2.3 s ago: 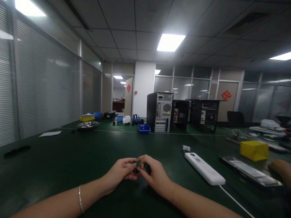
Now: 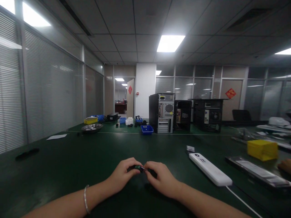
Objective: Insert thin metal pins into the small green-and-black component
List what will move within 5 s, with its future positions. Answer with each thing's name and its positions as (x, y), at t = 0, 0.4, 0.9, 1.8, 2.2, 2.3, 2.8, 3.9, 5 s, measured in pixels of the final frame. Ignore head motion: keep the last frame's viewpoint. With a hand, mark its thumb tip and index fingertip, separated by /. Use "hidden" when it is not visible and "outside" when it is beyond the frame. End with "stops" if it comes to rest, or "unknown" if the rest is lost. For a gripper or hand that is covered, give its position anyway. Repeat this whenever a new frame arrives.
small green-and-black component: (137, 168) (137, 165) (135, 158) (138, 167) (139, 167) (140, 167) hidden (138, 176) (139, 168)
left hand: (140, 171)/(144, 169) (141, 169)/(143, 163) (137, 161)/(135, 155) (138, 168)/(144, 166) (140, 167)/(144, 166) (140, 167)/(144, 166) (139, 169)/(143, 173) (142, 185)/(140, 175) (142, 177)/(143, 165)
right hand: (147, 173)/(144, 175) (147, 170)/(144, 173) (147, 169)/(145, 172) (147, 170)/(146, 174) (147, 170)/(145, 175) (146, 170)/(145, 175) (147, 168)/(145, 173) (148, 179)/(144, 172) (143, 171)/(142, 167)

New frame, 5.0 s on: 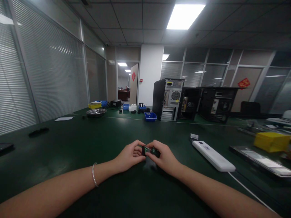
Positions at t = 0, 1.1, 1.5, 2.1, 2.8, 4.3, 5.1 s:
small green-and-black component: (144, 151) (135, 139) (137, 144) (140, 148) (142, 151) (142, 146) (142, 146)
left hand: (146, 159)/(147, 148) (137, 137)/(139, 135) (139, 140)/(143, 140) (145, 151)/(149, 148) (146, 153)/(150, 151) (144, 149)/(145, 141) (144, 150)/(145, 145)
right hand: (148, 154)/(147, 150) (147, 158)/(144, 149) (148, 153)/(147, 150) (150, 151)/(149, 156) (149, 153)/(149, 159) (149, 152)/(148, 157) (150, 151)/(150, 157)

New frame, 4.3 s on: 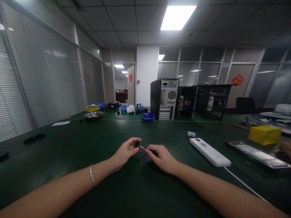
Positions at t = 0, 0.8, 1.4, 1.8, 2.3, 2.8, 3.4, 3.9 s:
small green-and-black component: (139, 146) (139, 146) (141, 150) (140, 148) (141, 160) (139, 160) (140, 156) (141, 154)
left hand: (141, 149)/(142, 141) (141, 150)/(142, 145) (142, 151)/(143, 147) (140, 146)/(142, 146) (144, 156)/(146, 159) (144, 169)/(141, 159) (142, 164)/(142, 153) (143, 164)/(144, 152)
right hand: (146, 151)/(146, 157) (147, 151)/(147, 156) (147, 152)/(147, 158) (148, 150)/(148, 156) (147, 150)/(148, 156) (146, 165)/(143, 156) (146, 161)/(144, 155) (145, 157)/(144, 153)

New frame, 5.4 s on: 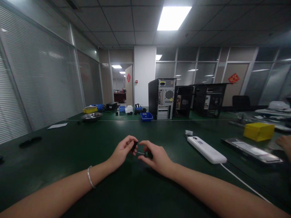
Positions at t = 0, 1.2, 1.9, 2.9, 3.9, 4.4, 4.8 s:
small black-handled screwdriver: (146, 154) (149, 150) stops
left hand: (135, 142)/(138, 141) (138, 147)/(141, 144) (139, 151)/(143, 148) (137, 143)/(141, 143) (138, 149)/(140, 141) (139, 150)/(140, 144) (139, 150)/(141, 146)
right hand: (140, 159)/(139, 146) (145, 150)/(143, 152) (146, 152)/(144, 154) (145, 151)/(144, 155) (146, 150)/(146, 154) (146, 150)/(146, 154) (146, 151)/(146, 156)

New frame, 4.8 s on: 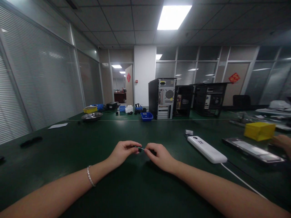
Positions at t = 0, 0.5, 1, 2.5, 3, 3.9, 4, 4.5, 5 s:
small green-and-black component: (139, 149) (137, 148) hidden (137, 154) (140, 149) (140, 150) (140, 150) (131, 142) (134, 144)
left hand: (139, 149)/(142, 145) (138, 145)/(141, 145) (140, 153)/(143, 158) (137, 160)/(141, 150) (140, 157)/(142, 144) (142, 153)/(144, 147) (142, 151)/(144, 147) (133, 138)/(136, 136) (135, 141)/(138, 139)
right hand: (146, 151)/(146, 156) (146, 148)/(146, 154) (145, 148)/(145, 154) (142, 157)/(141, 152) (144, 152)/(143, 146) (142, 155)/(141, 151) (142, 156)/(141, 152) (144, 154)/(140, 148) (144, 157)/(142, 157)

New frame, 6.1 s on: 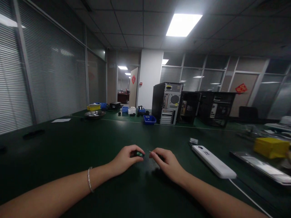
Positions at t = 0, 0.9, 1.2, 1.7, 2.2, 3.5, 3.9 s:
left hand: (143, 159)/(145, 154) (145, 162)/(147, 157) (145, 162)/(147, 157) (142, 156)/(143, 153) (142, 154)/(141, 147) (143, 158)/(147, 156) (143, 159)/(147, 157)
right hand: (152, 153)/(151, 159) (148, 160)/(149, 166) (148, 159)/(149, 167) (148, 159)/(149, 164) (151, 158)/(150, 162) (149, 160)/(149, 165) (149, 160)/(149, 165)

